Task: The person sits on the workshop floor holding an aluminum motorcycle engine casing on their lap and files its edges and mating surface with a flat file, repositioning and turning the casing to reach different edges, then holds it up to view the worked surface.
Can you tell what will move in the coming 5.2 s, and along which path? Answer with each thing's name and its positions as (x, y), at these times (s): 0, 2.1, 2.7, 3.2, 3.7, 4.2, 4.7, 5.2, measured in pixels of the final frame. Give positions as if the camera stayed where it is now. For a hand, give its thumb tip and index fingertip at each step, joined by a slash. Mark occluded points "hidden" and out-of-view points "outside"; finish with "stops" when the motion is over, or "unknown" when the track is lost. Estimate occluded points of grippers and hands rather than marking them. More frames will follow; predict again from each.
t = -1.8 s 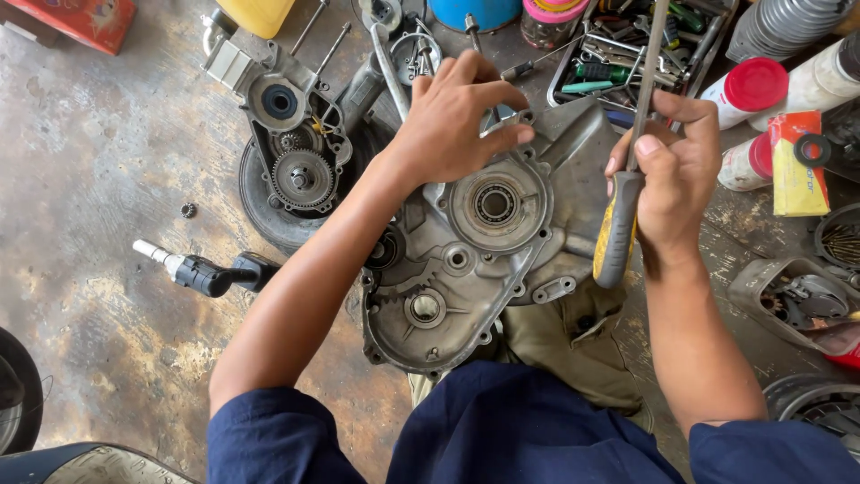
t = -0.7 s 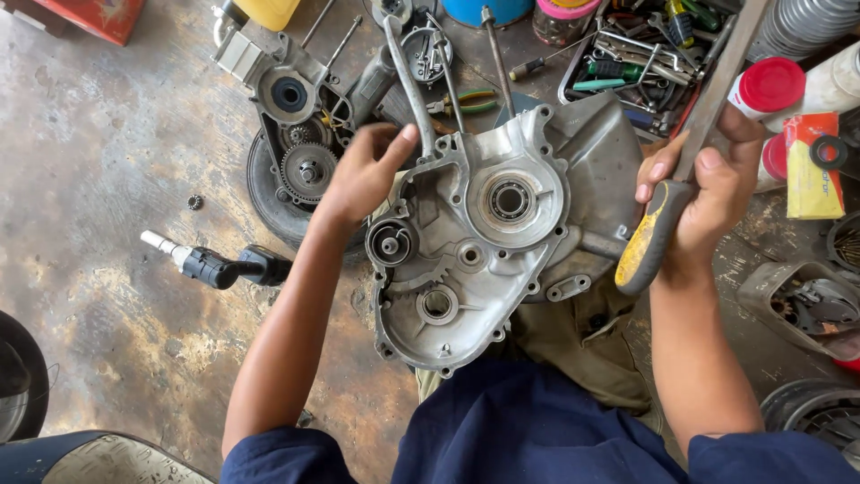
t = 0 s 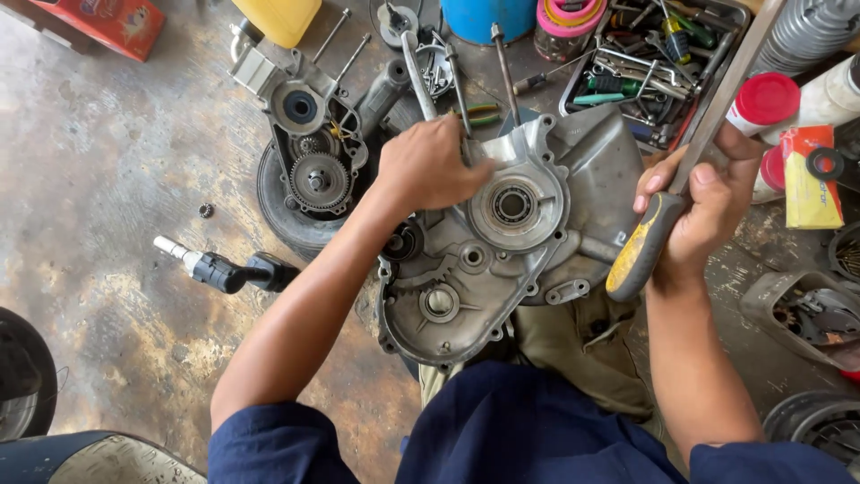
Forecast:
aluminum engine casing half: (494, 238) (505, 128) (502, 125) stops
flat file with yellow-gray handle: (699, 141) (584, 68) (485, 228) (462, 216) (458, 214) (462, 220) (478, 209) (477, 217)
left hand: (492, 164)/(449, 153) (394, 156)/(414, 159) (407, 156)/(423, 137) (415, 161)/(425, 147) stops
right hand: (705, 174)/(718, 126) outside (501, 261)/(482, 225) (474, 255)/(451, 218) (470, 256)/(444, 212) (477, 259)/(447, 218) (490, 251)/(464, 208) (496, 262)/(461, 216)

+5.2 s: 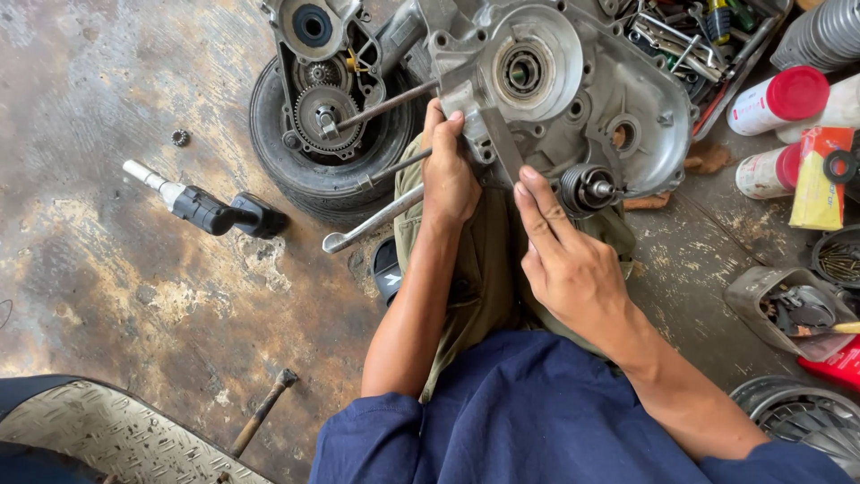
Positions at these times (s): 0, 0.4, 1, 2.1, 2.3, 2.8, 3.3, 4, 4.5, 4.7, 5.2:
aluminum engine casing half: (551, 87) (548, 86) (556, 100) (557, 93) (563, 94) stops
flat file with yellow-gray handle: (524, 187) (534, 208) (590, 199) (521, 186) (515, 178) (521, 187) (514, 182) (514, 178) (510, 192) (515, 184) (511, 174)
left hand: (458, 115)/(465, 100) (454, 116)/(462, 99) (456, 131)/(469, 104) (433, 96)/(448, 75) (451, 99)/(449, 77) (454, 100)/(448, 78) (454, 103)/(447, 80) (459, 105)/(455, 83) (462, 104)/(457, 83) (457, 107)/(453, 86) (469, 104)/(465, 80)
right hand: (537, 238)/(510, 184) (547, 251)/(527, 201) (579, 272)/(599, 212) (528, 237)/(505, 181) (520, 230)/(499, 172) (522, 238)/(504, 181) (514, 235)/(504, 177) (513, 227)/(501, 179) (511, 239)/(494, 189) (511, 233)/(499, 180) (508, 227)/(497, 174)

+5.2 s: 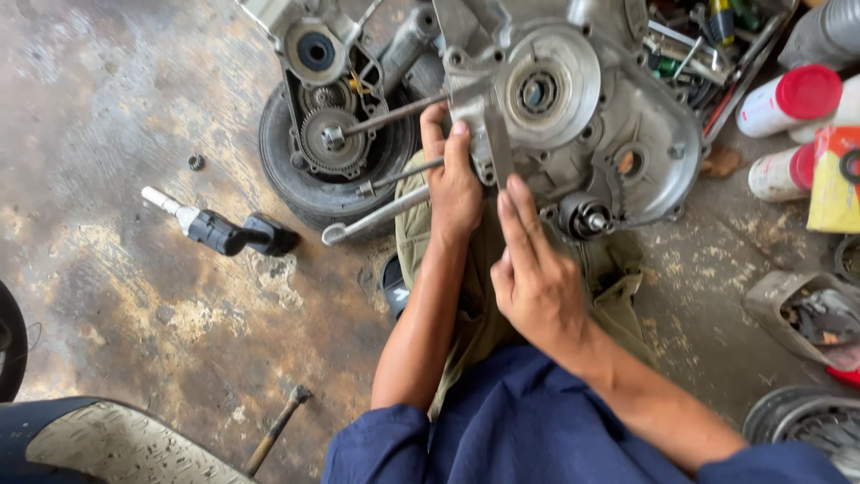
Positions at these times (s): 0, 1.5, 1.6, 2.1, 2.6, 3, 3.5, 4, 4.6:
flat file with yellow-gray handle: (511, 192) (508, 186) (497, 206) (501, 208) (496, 217) (513, 192) (518, 185) (518, 174) (520, 174)
left hand: (467, 124)/(462, 100) (461, 134)/(455, 108) (460, 136)/(455, 115) (464, 134)/(459, 112) (460, 135)/(457, 113) (458, 135)/(451, 113) (455, 135)/(449, 114) (455, 134)/(449, 112) (462, 136)/(459, 115)
right hand: (510, 243)/(496, 193) (505, 242)/(494, 189) (497, 254)/(482, 204) (500, 254)/(487, 205) (497, 261)/(481, 211) (510, 242)/(500, 189) (510, 238)/(506, 184) (505, 226)/(505, 172) (507, 232)/(505, 179)

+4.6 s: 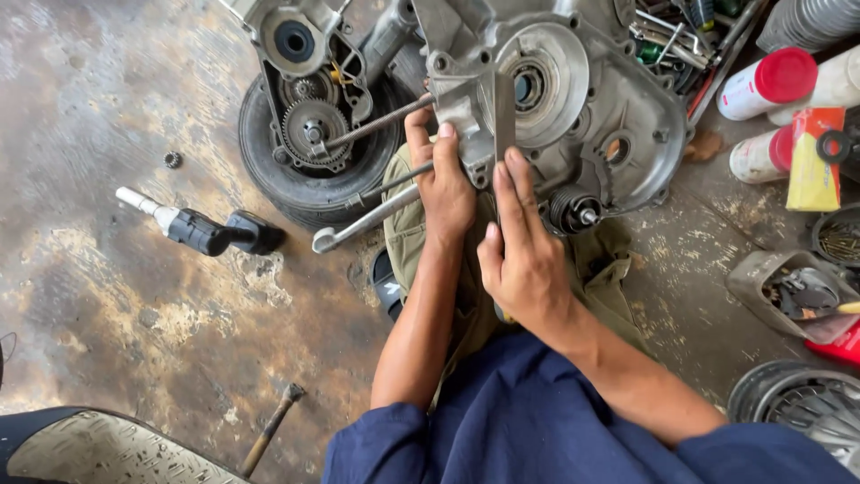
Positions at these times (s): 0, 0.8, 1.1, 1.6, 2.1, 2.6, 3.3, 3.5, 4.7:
flat file with yellow-gray handle: (507, 164) (506, 172) (507, 182) (502, 166) (504, 168) (508, 188) (503, 184) (495, 196) (578, 216)
right hand: (494, 225)/(491, 170) (494, 228)/(492, 174) (495, 235)/(491, 180) (491, 221)/(487, 166) (492, 223)/(491, 168) (495, 239)/(493, 187) (495, 238)/(490, 187) (492, 245)/(485, 195) (561, 279)/(578, 229)

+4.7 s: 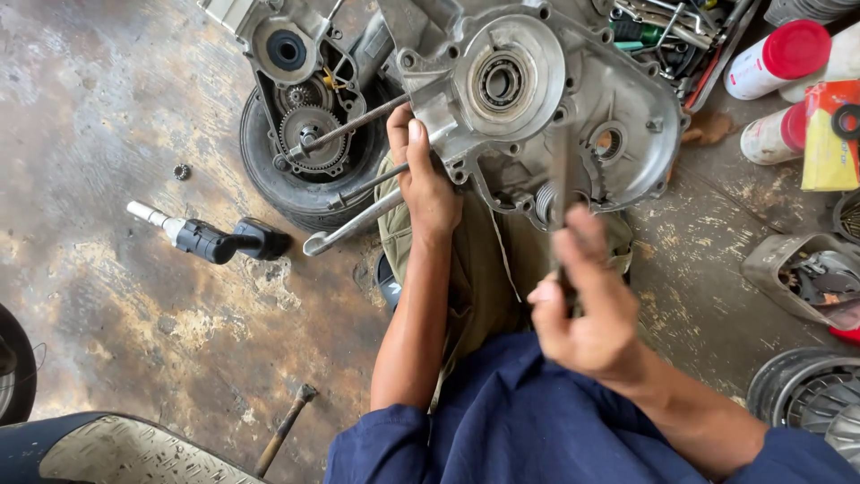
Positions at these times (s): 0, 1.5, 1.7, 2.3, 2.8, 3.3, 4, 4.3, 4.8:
aluminum engine casing half: (533, 97) (526, 99) (525, 98) (524, 95) (521, 97) (524, 101) (529, 102) (527, 99) (500, 88)
flat file with yellow-gray handle: (562, 215) (646, 141) (654, 142) (556, 154) (533, 148) (583, 142) (559, 260) (557, 257) (550, 212)
left hand: (416, 124)/(420, 98) (450, 147)/(413, 102) (450, 147)/(413, 101) (455, 143)/(413, 98) (463, 145)/(414, 100) (462, 151)/(412, 102) (458, 147)/(416, 100) (454, 147)/(412, 100) (457, 151)/(393, 118)
right hand: (547, 278)/(560, 228) (613, 218)/(618, 178) (622, 211)/(623, 177) (537, 209)/(520, 191) (534, 213)/(508, 187) (577, 219)/(552, 172) (585, 303)/(559, 266) (576, 303)/(557, 260) (558, 273)/(549, 213)

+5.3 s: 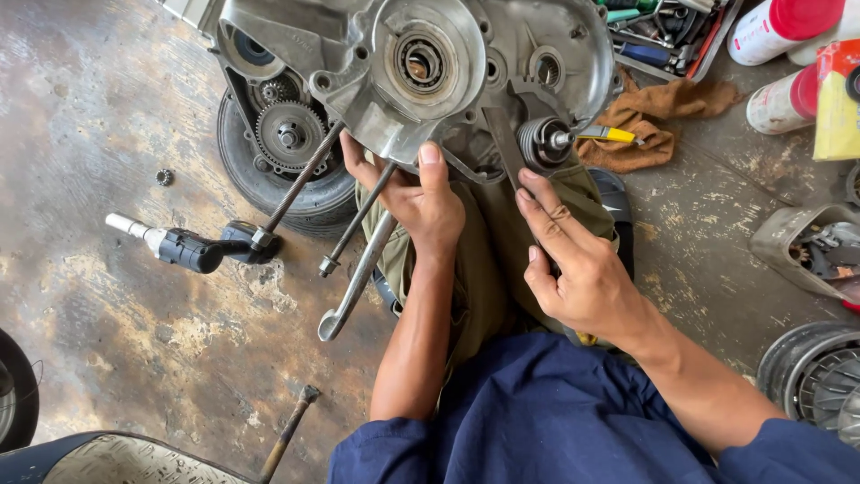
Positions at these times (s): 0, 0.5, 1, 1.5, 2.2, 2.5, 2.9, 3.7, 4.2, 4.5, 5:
aluminum engine casing half: (450, 65) (454, 66) (448, 63) (448, 57) (450, 62) (452, 63) (455, 69) (451, 66) (443, 66) (439, 69) (435, 75)
flat file with yellow-gray handle: (524, 188) (525, 184) (524, 188) (519, 199) (524, 193) (524, 216) (524, 196) (522, 209) (527, 199) (530, 208) (526, 202)
right hand: (536, 252)/(520, 190) (535, 250)/(522, 184) (532, 255)/(520, 189) (526, 268)/(518, 202) (528, 260)/(522, 192) (530, 273)/(522, 209) (534, 261)/(523, 197) (525, 268)/(511, 210) (533, 253)/(513, 202) (542, 255)/(518, 210) (549, 242)/(519, 204)

